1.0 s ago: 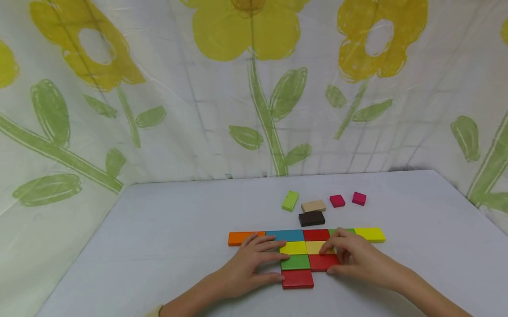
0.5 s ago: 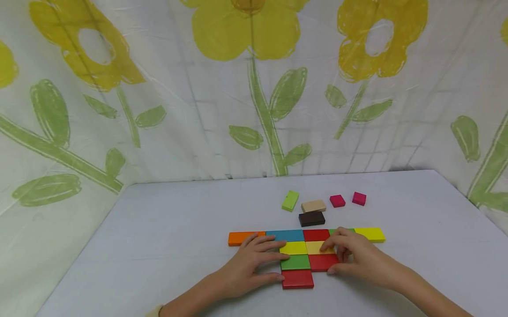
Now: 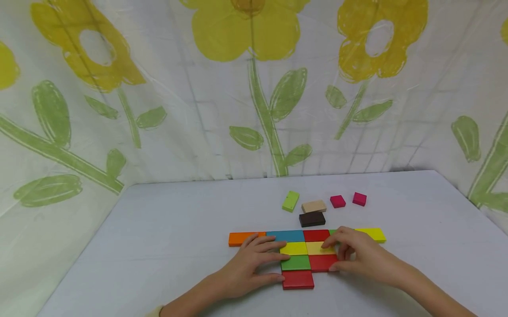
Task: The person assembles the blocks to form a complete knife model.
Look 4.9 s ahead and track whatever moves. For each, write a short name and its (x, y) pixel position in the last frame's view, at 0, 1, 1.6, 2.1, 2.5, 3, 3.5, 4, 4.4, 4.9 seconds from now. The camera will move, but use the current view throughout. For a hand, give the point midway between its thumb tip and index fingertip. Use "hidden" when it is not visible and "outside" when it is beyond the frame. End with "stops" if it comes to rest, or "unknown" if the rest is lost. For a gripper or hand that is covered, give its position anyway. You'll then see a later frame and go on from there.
dark brown rectangular block: (312, 218) (312, 218) (312, 219) (313, 219) (312, 220) (316, 216) (327, 235) (330, 262) (329, 272) (328, 273)
right hand: (322, 260) (315, 218) (307, 218) (306, 221) (306, 221) (310, 218) (321, 237) (323, 264) (322, 275) (320, 278)

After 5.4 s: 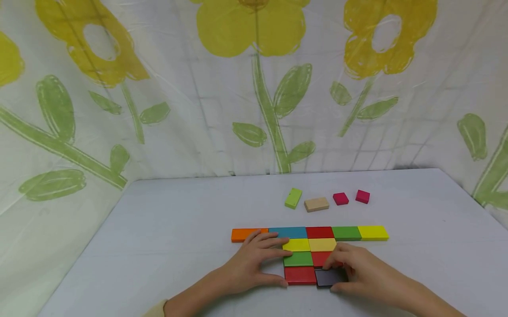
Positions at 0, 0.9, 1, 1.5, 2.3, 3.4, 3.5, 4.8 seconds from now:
natural wood rectangular block: (317, 204) (317, 204) (317, 204) (317, 204) (317, 204) (316, 205) (316, 205) (331, 214)
right hand: (324, 283) (323, 277) (324, 277) (325, 265) (320, 209) (310, 205) (310, 206) (325, 218)

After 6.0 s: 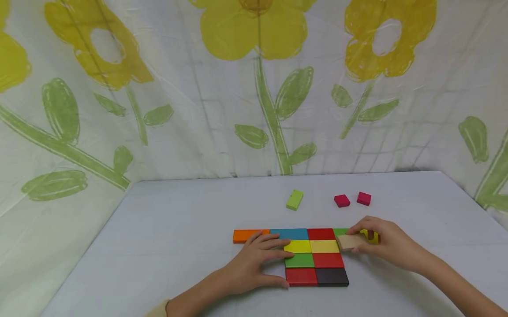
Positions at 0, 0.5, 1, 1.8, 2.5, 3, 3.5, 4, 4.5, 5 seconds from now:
right hand: (346, 245) (346, 247) (346, 249) (354, 249) (352, 249) (351, 244) (329, 220) (306, 202) (294, 197) (291, 200)

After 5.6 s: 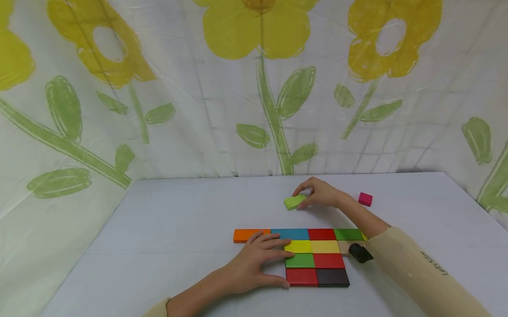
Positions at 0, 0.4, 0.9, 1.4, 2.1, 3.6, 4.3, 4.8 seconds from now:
lime green rectangular block: (295, 202) (298, 201) (307, 200) (319, 203) (341, 225) (360, 255) (359, 261) (359, 262)
right hand: (292, 202) (294, 201) (303, 201) (315, 206) (337, 228) (358, 257) (356, 263) (358, 265)

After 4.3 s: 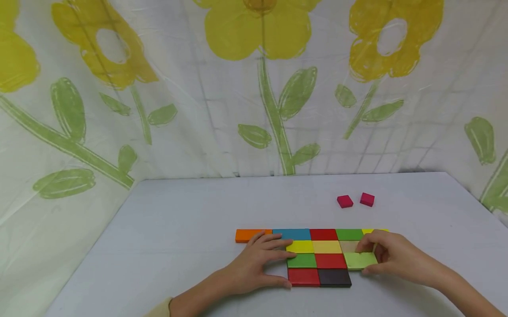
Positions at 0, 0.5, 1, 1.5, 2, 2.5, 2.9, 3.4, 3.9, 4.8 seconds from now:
right hand: (358, 263) (359, 265) (359, 264) (364, 249) (370, 222) (369, 196) (368, 193) (366, 200) (369, 208) (373, 209)

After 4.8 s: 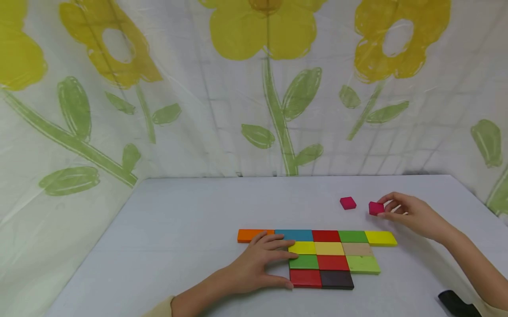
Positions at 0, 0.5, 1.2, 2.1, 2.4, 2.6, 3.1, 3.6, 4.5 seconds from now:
small magenta square block: (376, 209) (378, 226) (380, 245) (381, 250) stops
right hand: (377, 211) (379, 230) (382, 248) (381, 252) (381, 253) (381, 253) (382, 246) (365, 218) (347, 201)

